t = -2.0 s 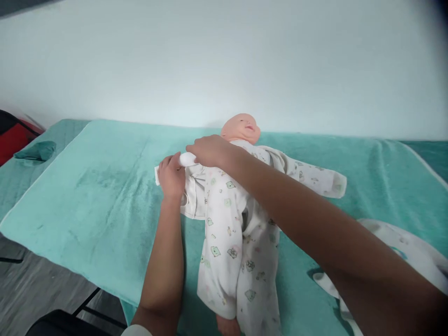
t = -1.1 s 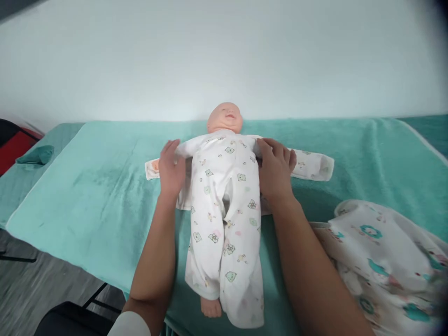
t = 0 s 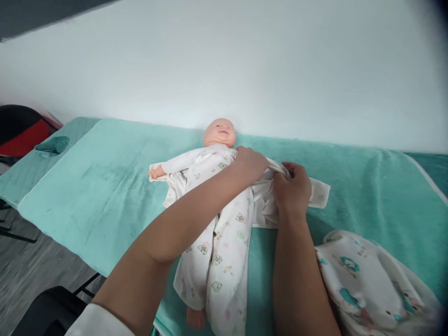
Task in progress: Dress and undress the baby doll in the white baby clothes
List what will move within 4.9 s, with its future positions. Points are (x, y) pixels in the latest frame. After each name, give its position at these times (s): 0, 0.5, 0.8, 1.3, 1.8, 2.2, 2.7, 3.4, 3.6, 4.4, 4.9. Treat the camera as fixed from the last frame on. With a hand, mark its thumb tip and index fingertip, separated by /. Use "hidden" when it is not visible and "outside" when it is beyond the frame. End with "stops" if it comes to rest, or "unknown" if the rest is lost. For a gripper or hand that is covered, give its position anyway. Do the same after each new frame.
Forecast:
baby doll: (214, 168) (206, 167) (197, 165) (211, 181) (213, 171) stops
white baby pants with small green print: (216, 238) (216, 238) (216, 238) (216, 238) (210, 226) (210, 231) (208, 239) (205, 254) (206, 246) (204, 256) (205, 254)
left hand: (254, 170)/(257, 168) (243, 151)/(253, 152) (238, 150)/(251, 148) (236, 165)/(241, 162) (214, 166)/(208, 166) (214, 167)/(210, 175) (204, 171)/(198, 177) (187, 213)/(179, 213) (186, 204)/(182, 203) (186, 244)/(182, 226) (196, 302)/(189, 233)
right hand: (279, 175)/(281, 164) (291, 174)/(289, 165) (295, 172)/(302, 166) (295, 166)/(299, 160) (221, 175)/(226, 160) (214, 182)/(222, 170) (220, 177)/(241, 191) (231, 228)/(241, 228) (236, 218)/(241, 219) (223, 260)/(233, 243) (197, 301)/(226, 244)

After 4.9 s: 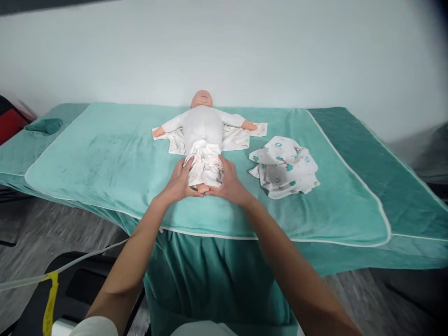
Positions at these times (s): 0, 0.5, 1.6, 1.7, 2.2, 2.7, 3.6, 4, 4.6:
baby doll: (203, 126) (203, 126) (203, 126) (203, 126) (203, 126) (203, 126) (187, 125) (138, 123) (134, 121)
white baby pants with small green print: (204, 166) (208, 170) (186, 212) (185, 212) (187, 174) (163, 173) (168, 187) (168, 187) (161, 178)
left hand: (203, 198)/(193, 156) (205, 189)/(201, 168) (173, 215)/(171, 192) (183, 201)/(179, 181) (141, 122)/(129, 121) (166, 168)/(162, 161) (179, 122)/(183, 128) (129, 124)/(136, 134) (157, 165)/(170, 159)
right hand: (203, 194)/(217, 155) (206, 187)/(216, 173) (208, 197)/(214, 187) (208, 192)/(220, 180) (189, 147)/(230, 147) (152, 143)/(155, 138) (183, 100)/(188, 102) (138, 102)/(146, 96) unknown

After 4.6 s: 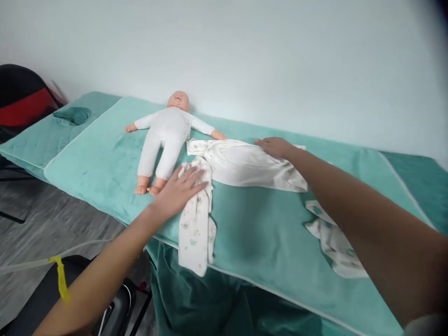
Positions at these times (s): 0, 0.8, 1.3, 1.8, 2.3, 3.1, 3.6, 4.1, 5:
white baby shirt with small green print: (320, 186) hidden (307, 334) (124, 283) outside outside stops
white baby pants with small green print: (197, 213) (343, 223) (243, 299) (100, 285) outside outside stops
white baby shirt with teal print: (336, 243) (336, 243) (336, 243) (336, 243) (336, 243) (336, 243) (336, 243) (336, 243) (382, 229)
white baby pants with teal print: (369, 265) (369, 265) (369, 265) (369, 265) (369, 265) (369, 265) (369, 265) (369, 265) outside
left hand: (190, 191)/(207, 185) (299, 178)/(301, 165) (231, 260)/(211, 229) (122, 268)/(104, 265) (75, 331)/outside outside unknown

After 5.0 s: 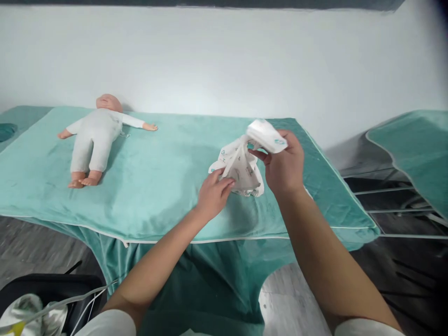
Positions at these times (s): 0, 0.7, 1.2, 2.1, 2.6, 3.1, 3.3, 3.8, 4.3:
white baby shirt with teal print: (239, 166) (180, 167) (191, 172) (194, 171) (192, 175) (186, 158) (187, 153) (189, 158) (192, 172)
white baby pants with teal print: (262, 140) (237, 178) (244, 178) (256, 179) (258, 185) stops
left hand: (232, 184)/(234, 179) (152, 149)/(152, 157) (167, 169)/(164, 158) (170, 141)/(174, 143) (171, 145)/(176, 147) (144, 146)/(149, 141) (132, 137)/(134, 131) (121, 133)/(119, 125) (130, 147)/(127, 143)
right hand: (263, 140)/(268, 137) (206, 181)/(203, 165) unknown

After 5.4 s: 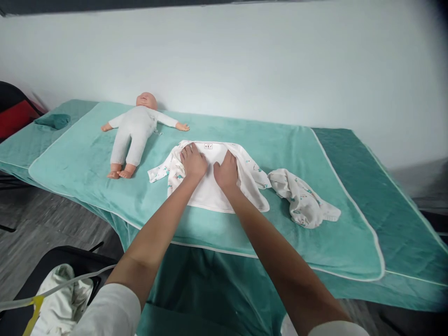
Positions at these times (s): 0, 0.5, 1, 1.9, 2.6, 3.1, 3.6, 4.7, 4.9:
white baby shirt with teal print: (212, 177) (215, 161) (215, 163) (215, 164) (215, 163) (214, 163) (213, 161) (219, 161) (219, 161)
left hand: (200, 154)/(192, 144) (204, 142)/(197, 132) (212, 144)/(208, 138) (213, 142)/(209, 136) (211, 150)/(206, 142) (210, 157)/(205, 149) (202, 165)/(202, 165) (168, 152)/(163, 146) (162, 151)/(157, 143)
right hand: (219, 163)/(228, 148) (222, 147)/(233, 135) (218, 144)/(229, 140) (219, 144)/(230, 139) (216, 149)/(225, 142) (215, 154)/(223, 145) (212, 163)/(219, 153) (195, 141)/(198, 140) (197, 142)/(199, 142)

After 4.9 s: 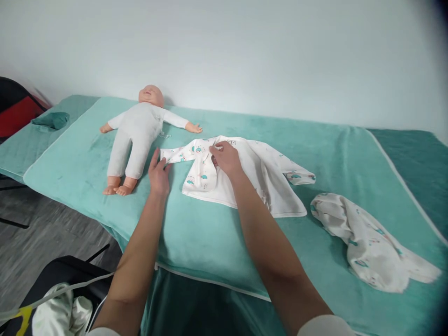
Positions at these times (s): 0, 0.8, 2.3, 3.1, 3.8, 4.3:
left hand: (167, 160)/(161, 150) (195, 194)/(195, 195) (191, 186)/(192, 188) (190, 187)/(196, 183) stops
right hand: (210, 148)/(213, 148) (208, 150)/(214, 144) (220, 145)/(221, 143) (197, 160)/(194, 151) (208, 152)/(208, 143) (207, 147)/(206, 137)

